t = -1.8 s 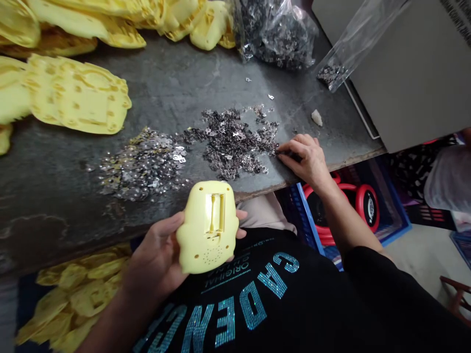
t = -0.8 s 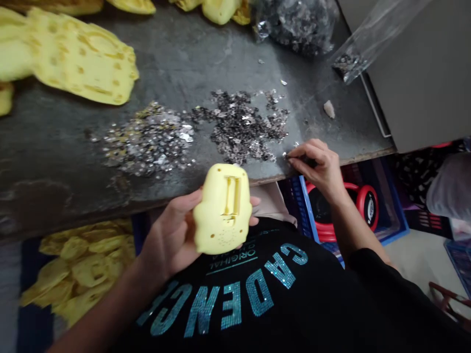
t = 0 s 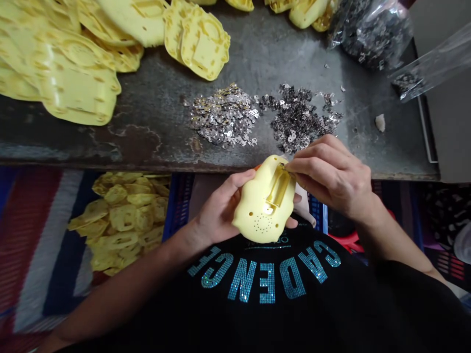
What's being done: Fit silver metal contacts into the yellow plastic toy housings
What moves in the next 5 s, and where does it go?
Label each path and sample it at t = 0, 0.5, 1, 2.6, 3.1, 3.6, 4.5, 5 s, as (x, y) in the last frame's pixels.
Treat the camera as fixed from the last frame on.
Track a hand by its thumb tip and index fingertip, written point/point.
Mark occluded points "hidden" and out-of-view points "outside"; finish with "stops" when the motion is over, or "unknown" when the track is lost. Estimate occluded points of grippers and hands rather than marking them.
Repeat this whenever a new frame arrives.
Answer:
yellow plastic toy housing: (265, 200) (269, 198) (267, 202) (267, 203) (216, 220) (159, 167) (224, 166) (230, 169)
small silver metal contact: (283, 168) (287, 167) (284, 168) hidden hidden (209, 184) (252, 185) (255, 189)
left hand: (258, 167)/(290, 180) (268, 171)/(294, 177) (261, 171)/(293, 178) unknown
right hand: (289, 177)/(282, 174) (296, 183)/(287, 172) (298, 178)/(284, 171) (277, 186)/(281, 170) (230, 198)/(232, 184) (281, 150)/(279, 148) (318, 136)/(313, 135) (314, 143)/(309, 137)

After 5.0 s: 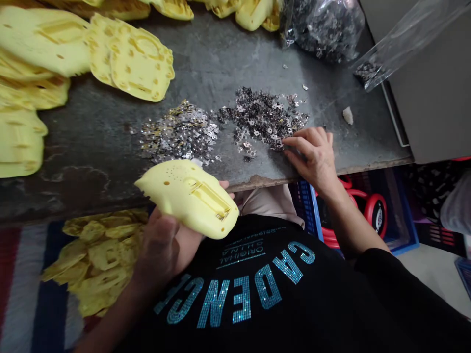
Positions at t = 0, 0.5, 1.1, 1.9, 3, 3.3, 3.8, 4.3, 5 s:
yellow plastic toy housing: (188, 198) (197, 198) (215, 200) (223, 228) (228, 232) (228, 230) (233, 221) (241, 209) (145, 203)
small silver metal contact: (223, 213) (228, 215) (234, 221) hidden hidden hidden hidden hidden hidden
left hand: (160, 210)/(197, 172) (170, 205)/(206, 173) (175, 204)/(224, 172) (183, 209)/(253, 203) (194, 215)/(254, 207) (189, 213)/(255, 204) (213, 232)/(231, 191) (233, 235)/(242, 214) (114, 228)/(158, 181)
right hand: (284, 148)/(279, 142) (283, 159)/(280, 160) (269, 161)/(270, 162) (236, 218)/(234, 212) (236, 246)/(242, 225) (243, 238)/(237, 230) (236, 219)/(222, 182) (246, 215)/(242, 172) (222, 150)/(227, 159)

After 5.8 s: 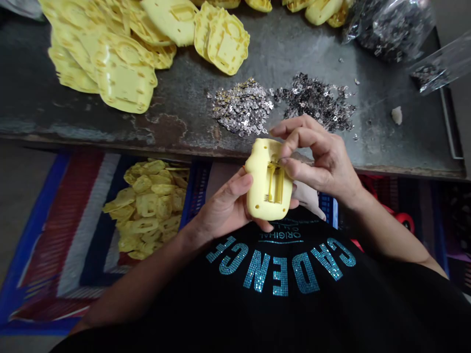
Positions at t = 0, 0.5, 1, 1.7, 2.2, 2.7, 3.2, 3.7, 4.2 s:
yellow plastic toy housing: (269, 179) (274, 181) (270, 177) (276, 184) (279, 183) (276, 182) (276, 184) stops
small silver metal contact: (280, 162) (281, 165) (277, 160) (285, 166) (285, 167) (281, 166) (281, 169) (282, 172) hidden
left hand: (250, 172)/(277, 152) (257, 178)/(280, 164) (249, 167)/(279, 155) (257, 167)/(289, 166) (264, 171)/(286, 167) (256, 166)/(289, 162) (258, 169)/(286, 163) (260, 177)/(290, 167) (273, 192)/(275, 171)
right hand: (280, 164)/(286, 165) (277, 168)/(284, 168) (284, 169)/(282, 167) (284, 170)/(291, 167) (278, 172)/(289, 167) (293, 168)/(280, 169) (293, 172)/(280, 170) (293, 175)/(279, 174) (285, 180)/(292, 177)

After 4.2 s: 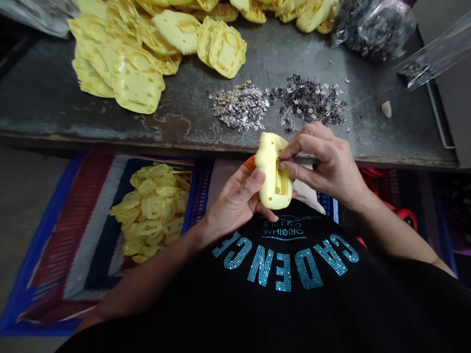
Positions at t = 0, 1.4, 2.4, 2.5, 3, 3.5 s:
yellow plastic toy housing: (227, 51) (227, 51) (227, 51) (227, 51) (227, 51) (224, 41)
left hand: (268, 171)/(271, 160) (257, 160)/(279, 159) (275, 198)/(273, 171) (270, 193)/(271, 172) unknown
right hand: (280, 164)/(286, 163) (285, 157)/(283, 146) (281, 176)/(287, 135) (276, 175)/(284, 134) (249, 79)/(236, 65) (243, 69)/(211, 36)

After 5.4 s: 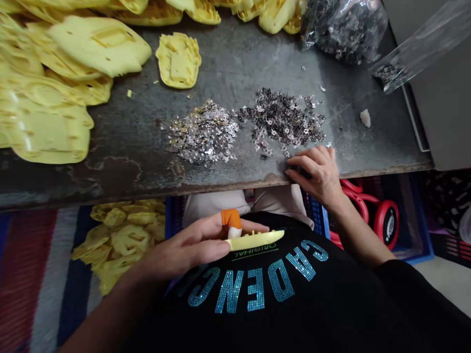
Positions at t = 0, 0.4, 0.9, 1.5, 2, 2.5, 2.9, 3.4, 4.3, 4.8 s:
yellow plastic toy housing: (250, 239) (245, 234) (218, 207) (240, 202) (248, 222) (241, 233) (248, 240) (249, 237) (248, 237) (255, 237)
small silver metal contact: hidden hidden hidden (326, 144) (269, 182) (258, 190) (265, 192) (267, 195) (264, 197) (253, 202)
left hand: (236, 243)/(260, 228) (236, 232)/(259, 214) (199, 182)/(237, 178) (222, 174)/(251, 176) (236, 191)/(270, 186) (231, 200)/(268, 191) (236, 206)/(272, 194) (235, 203)/(275, 184) (233, 207)/(272, 187) (261, 239)/(254, 198)
right hand: (285, 168)/(286, 165) (270, 152)/(271, 152) (336, 143)/(331, 143) (329, 146)/(327, 147) (275, 187)/(274, 183) (267, 199)/(261, 195) (274, 201)/(269, 195) (274, 204)/(268, 200) (279, 198)/(269, 193) (263, 206)/(260, 195)

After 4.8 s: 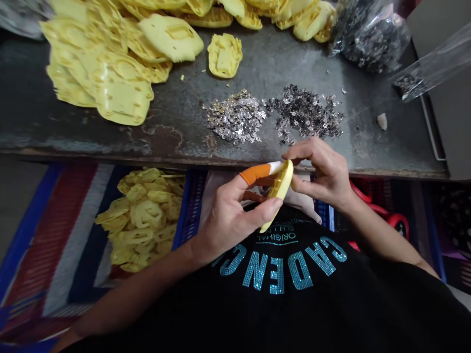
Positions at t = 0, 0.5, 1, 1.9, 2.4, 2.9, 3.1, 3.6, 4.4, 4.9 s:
yellow plastic toy housing: (277, 194) (274, 198) (221, 151) (268, 178) (267, 187) (269, 186) (270, 186) (270, 182) (281, 175) (198, 153)
small silver metal contact: (276, 171) (265, 175) (254, 179) hidden hidden hidden hidden hidden hidden hidden
small silver metal contact: hidden hidden hidden (284, 163) (281, 172) (282, 171) (280, 171) (279, 173) hidden hidden
left hand: (280, 201)/(276, 169) (262, 197)/(268, 186) (228, 167)/(220, 129) (251, 163)/(285, 167) (251, 166)/(287, 175) (258, 165)/(289, 175) (261, 168)/(287, 174) (257, 165)/(287, 171) (272, 194)/(277, 182) (182, 162)/(202, 144)
right hand: (284, 175)/(283, 164) (283, 183)/(287, 170) (303, 160)/(298, 158) (287, 169)/(286, 166) (286, 177)/(283, 177) (287, 175)/(286, 179) (283, 182)/(288, 182) (291, 173)/(286, 170) (285, 177)/(289, 146) (259, 140)/(264, 142)

